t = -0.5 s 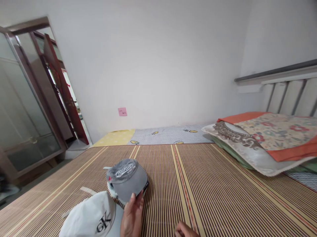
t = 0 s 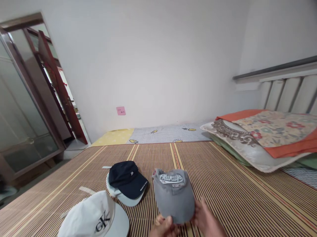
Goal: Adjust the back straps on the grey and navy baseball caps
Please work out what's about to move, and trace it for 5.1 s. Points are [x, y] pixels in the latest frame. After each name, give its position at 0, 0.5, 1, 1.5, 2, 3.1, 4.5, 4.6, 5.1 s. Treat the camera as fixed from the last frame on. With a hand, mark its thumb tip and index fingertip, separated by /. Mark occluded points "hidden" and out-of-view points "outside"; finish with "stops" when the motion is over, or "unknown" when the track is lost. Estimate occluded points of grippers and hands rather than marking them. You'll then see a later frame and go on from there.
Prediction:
grey baseball cap: [174, 194] [189, 211] [182, 202] [184, 206] [182, 210] [181, 221] [183, 224] stops
left hand: [170, 217]/[173, 214] [168, 210]/[173, 205] [166, 213]/[166, 206] [171, 216]/[167, 217] [165, 210]/[167, 209] [169, 212]/[171, 216] [168, 214]/[169, 215] stops
right hand: [198, 196]/[184, 200] [206, 215]/[198, 205] [204, 215]/[190, 199] [196, 211]/[191, 200] [200, 222]/[191, 208] [186, 212]/[181, 203] [178, 208]/[177, 210] [178, 210]/[177, 213] [177, 214]/[179, 218]

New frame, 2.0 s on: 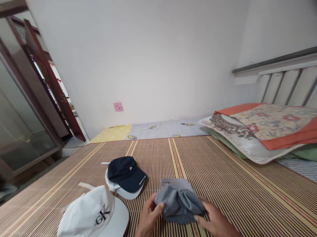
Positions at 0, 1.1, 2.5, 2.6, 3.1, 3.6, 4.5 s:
grey baseball cap: [179, 201] [179, 212] [180, 215] [180, 215] stops
left hand: [163, 202]/[166, 201] [167, 204]/[169, 208] [166, 205]/[167, 207] [166, 205]/[166, 206] [167, 206]/[168, 206] [169, 208]/[170, 209] [169, 207]/[170, 210]
right hand: [197, 212]/[188, 199] [183, 203]/[178, 195] [176, 200]/[175, 202] [176, 201]/[175, 204] [175, 205]/[177, 209] [177, 209]/[177, 212] [178, 208]/[178, 211]

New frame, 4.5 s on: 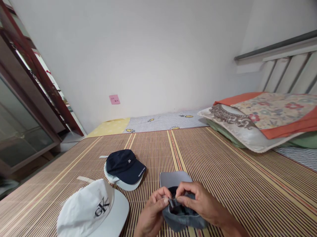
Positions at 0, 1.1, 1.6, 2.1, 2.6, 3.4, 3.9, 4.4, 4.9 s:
left hand: [168, 198]/[169, 201] [171, 194]/[171, 198] [172, 194]/[172, 199] [177, 197]/[175, 201] [177, 198]/[175, 200] [178, 199]/[176, 194] [177, 196]/[175, 194] [180, 197]/[174, 192] [180, 197]/[176, 193]
right hand: [177, 199]/[177, 202] [176, 190]/[174, 191] [175, 191]/[171, 192] [177, 191]/[177, 197] [177, 185]/[173, 184] [180, 191]/[177, 194] [179, 194]/[177, 194] [181, 187]/[181, 190] [181, 189]/[180, 194]

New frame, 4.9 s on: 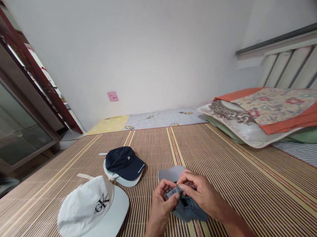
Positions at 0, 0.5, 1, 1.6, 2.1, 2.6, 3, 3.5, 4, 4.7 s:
left hand: [180, 192]/[175, 189] [177, 192]/[176, 188] [177, 191]/[174, 192] [176, 192]/[173, 187] [177, 190]/[175, 194] [179, 190]/[175, 194] [175, 187]/[173, 193] [177, 191]/[173, 198] [177, 192]/[174, 199] [171, 188]/[169, 194]
right hand: [180, 184]/[179, 190] [180, 186]/[179, 191] [182, 187]/[179, 192] [184, 196]/[174, 191] [185, 195]/[177, 191] [184, 193]/[175, 194] [183, 185]/[173, 181] [184, 197]/[172, 190] [186, 200]/[173, 191] [191, 187]/[185, 185]

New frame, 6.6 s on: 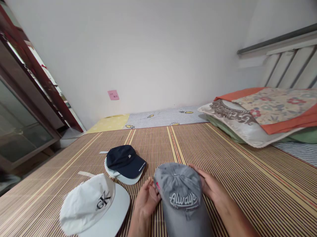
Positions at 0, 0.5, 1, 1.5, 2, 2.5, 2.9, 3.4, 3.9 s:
grey baseball cap: [182, 197] [184, 197] [185, 196] [186, 197] [185, 198] [184, 193] [182, 194] [183, 184] [183, 176]
left hand: [154, 176]/[157, 177] [160, 179]/[161, 177] [162, 179]/[158, 173] [178, 195]/[163, 173] [179, 199]/[163, 177] [175, 193]/[161, 176] [158, 182]/[156, 178] [154, 182]/[154, 179] [152, 182]/[153, 179]
right hand: [192, 167]/[189, 165] [195, 169]/[193, 167] [190, 172]/[187, 174] [182, 171]/[179, 174] [179, 175]/[177, 174] [181, 164]/[178, 162] [192, 185]/[192, 191] unknown

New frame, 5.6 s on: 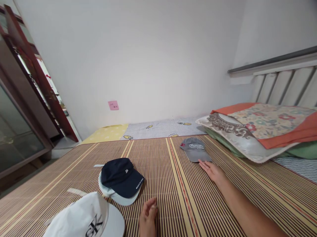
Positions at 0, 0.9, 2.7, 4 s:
navy baseball cap: [122, 176] [122, 176] [166, 190] [177, 206]
left hand: [154, 202]/[154, 200] [157, 204]/[159, 206] [165, 201]/[168, 196] [161, 198]/[164, 196]
right hand: [204, 156]/[203, 157] [187, 179]/[188, 176] [188, 208]/[196, 209] [196, 180]/[195, 179]

